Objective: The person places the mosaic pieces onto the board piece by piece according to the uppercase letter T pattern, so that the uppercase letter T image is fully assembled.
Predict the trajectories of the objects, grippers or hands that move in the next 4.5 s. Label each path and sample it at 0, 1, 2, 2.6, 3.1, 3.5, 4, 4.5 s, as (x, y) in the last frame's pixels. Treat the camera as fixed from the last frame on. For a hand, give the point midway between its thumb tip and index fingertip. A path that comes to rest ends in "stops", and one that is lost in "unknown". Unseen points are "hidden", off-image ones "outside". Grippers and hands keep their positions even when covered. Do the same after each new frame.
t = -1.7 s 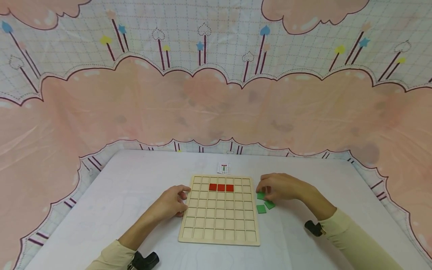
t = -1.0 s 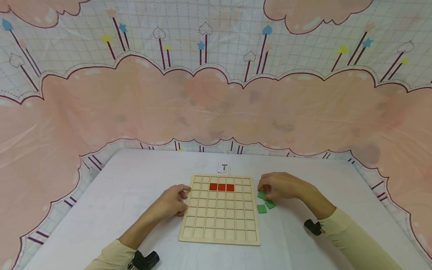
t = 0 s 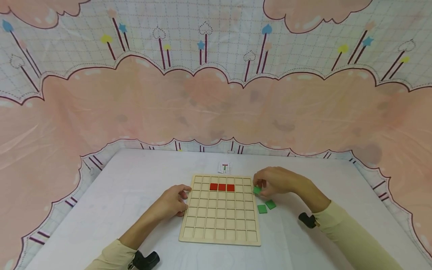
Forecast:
green square mosaic tile: (257, 191) (238, 189) (226, 193) (224, 193) stops
right hand: (253, 192) (232, 192) (222, 194) (219, 194) stops

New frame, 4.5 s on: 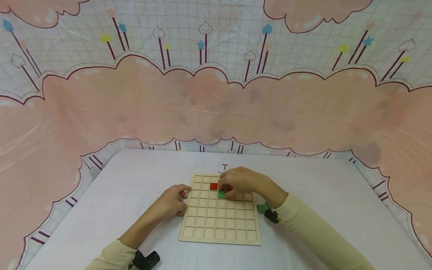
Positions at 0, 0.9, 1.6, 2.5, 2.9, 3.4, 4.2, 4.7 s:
right hand: (218, 195) (230, 194) (241, 193) (258, 200) (265, 203) stops

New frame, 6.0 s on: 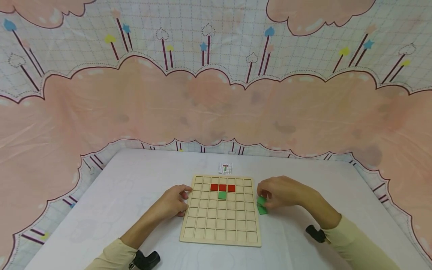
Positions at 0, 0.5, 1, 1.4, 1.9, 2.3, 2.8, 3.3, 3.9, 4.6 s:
green square mosaic tile: (261, 201) (250, 199) (238, 198) (233, 199) (227, 199) (224, 201) stops
right hand: (257, 202) (244, 202) (233, 200) (228, 200) (223, 201) (220, 202) (218, 204) (219, 204) (228, 203) (242, 204)

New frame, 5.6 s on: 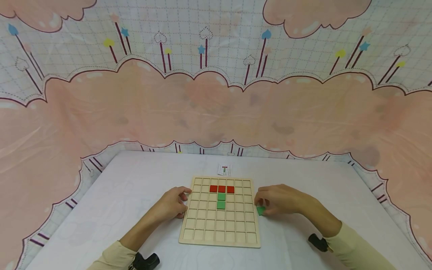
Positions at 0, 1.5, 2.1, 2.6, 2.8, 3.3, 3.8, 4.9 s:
green square mosaic tile: (261, 211) (264, 209) (260, 207) (253, 206) (250, 206) (242, 206) (232, 207) (221, 214)
right hand: (255, 210) (260, 211) (256, 208) (249, 207) (246, 206) (237, 207) (228, 208) (217, 215)

